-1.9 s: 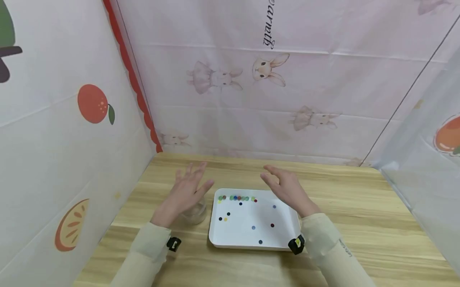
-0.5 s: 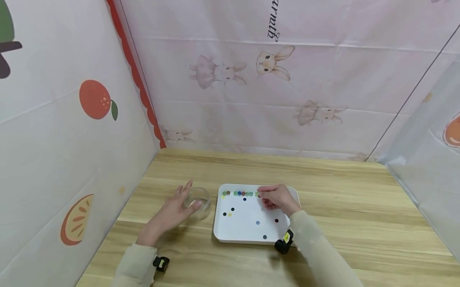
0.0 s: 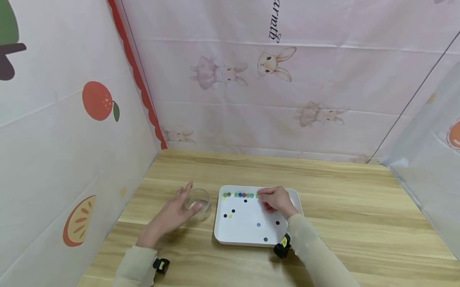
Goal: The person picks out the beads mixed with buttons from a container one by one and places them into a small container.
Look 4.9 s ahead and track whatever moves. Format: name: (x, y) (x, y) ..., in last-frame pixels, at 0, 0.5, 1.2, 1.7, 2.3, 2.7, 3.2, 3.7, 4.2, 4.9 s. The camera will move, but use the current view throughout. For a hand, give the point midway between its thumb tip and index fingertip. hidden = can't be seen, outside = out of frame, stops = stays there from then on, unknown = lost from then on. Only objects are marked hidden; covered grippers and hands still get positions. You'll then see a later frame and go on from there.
yellow-green glass bead: (258, 195) (259, 196) (257, 195) (256, 192) (241, 187) (219, 189) (204, 196) (202, 198) hidden hidden
right hand: (256, 196) (256, 196) (253, 197) (253, 193) (238, 186) (215, 190) (200, 196) (198, 199) (200, 196) (249, 183)

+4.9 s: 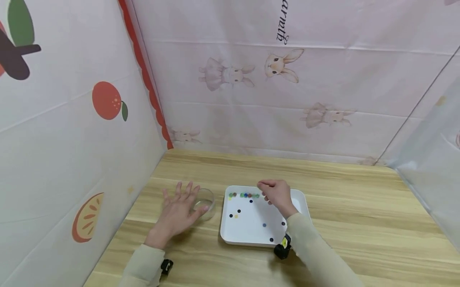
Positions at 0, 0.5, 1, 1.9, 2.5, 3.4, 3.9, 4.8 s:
green glass bead: (257, 195) (257, 195) (257, 195) (257, 195) (257, 195) (245, 183) (230, 182) (214, 189)
right hand: (255, 184) (259, 191) (254, 195) (255, 196) (254, 196) (242, 183) (227, 183) (211, 190)

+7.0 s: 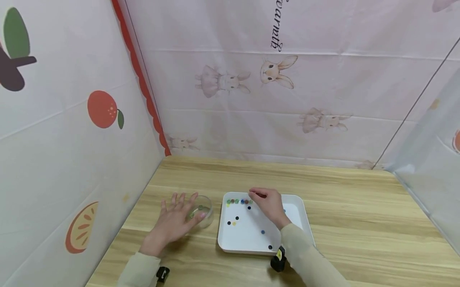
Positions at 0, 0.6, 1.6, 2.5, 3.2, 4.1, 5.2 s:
light green glass bead: (251, 202) (251, 202) (250, 202) (251, 200) (246, 194) (229, 191) (210, 197)
right hand: (246, 191) (250, 198) (247, 202) (248, 200) (242, 194) (226, 191) (206, 197)

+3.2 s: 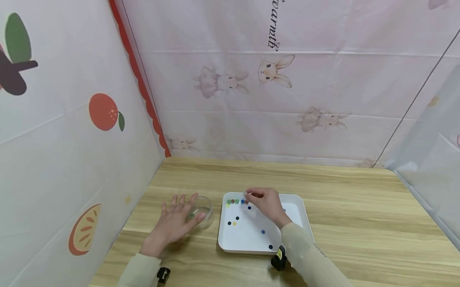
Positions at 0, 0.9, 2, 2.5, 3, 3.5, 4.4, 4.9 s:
light green glass bead: (245, 194) (228, 191) (209, 196) (206, 199) (204, 199) hidden hidden hidden
right hand: (242, 194) (225, 191) (206, 197) (202, 201) (202, 202) (204, 198) (233, 188) (242, 190)

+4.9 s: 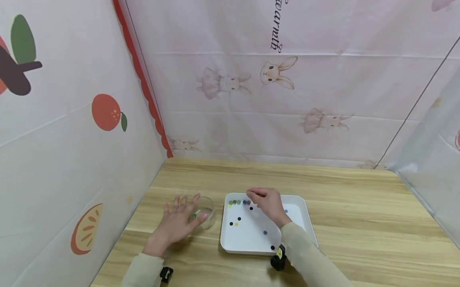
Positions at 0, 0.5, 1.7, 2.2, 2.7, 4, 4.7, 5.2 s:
red-orange glass bead: (249, 203) (249, 203) (248, 202) (249, 202) (250, 201) (220, 195) (206, 200) (204, 202)
right hand: (244, 192) (246, 195) (245, 202) (245, 204) (245, 202) (217, 196) (202, 202) (200, 203)

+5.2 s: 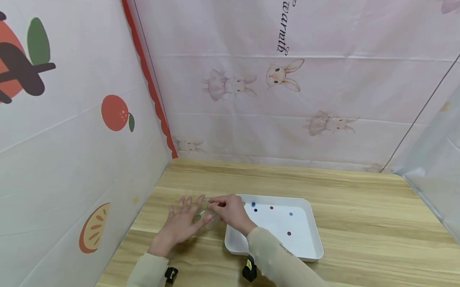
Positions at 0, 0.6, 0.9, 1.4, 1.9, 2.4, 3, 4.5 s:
blue glass bead: (253, 204) (253, 204) (253, 204) (253, 204) (254, 203) (254, 204) (255, 203) (236, 191)
right hand: (205, 204) (226, 193) (239, 194) (249, 202) (250, 204) (250, 204) (250, 204) (233, 191)

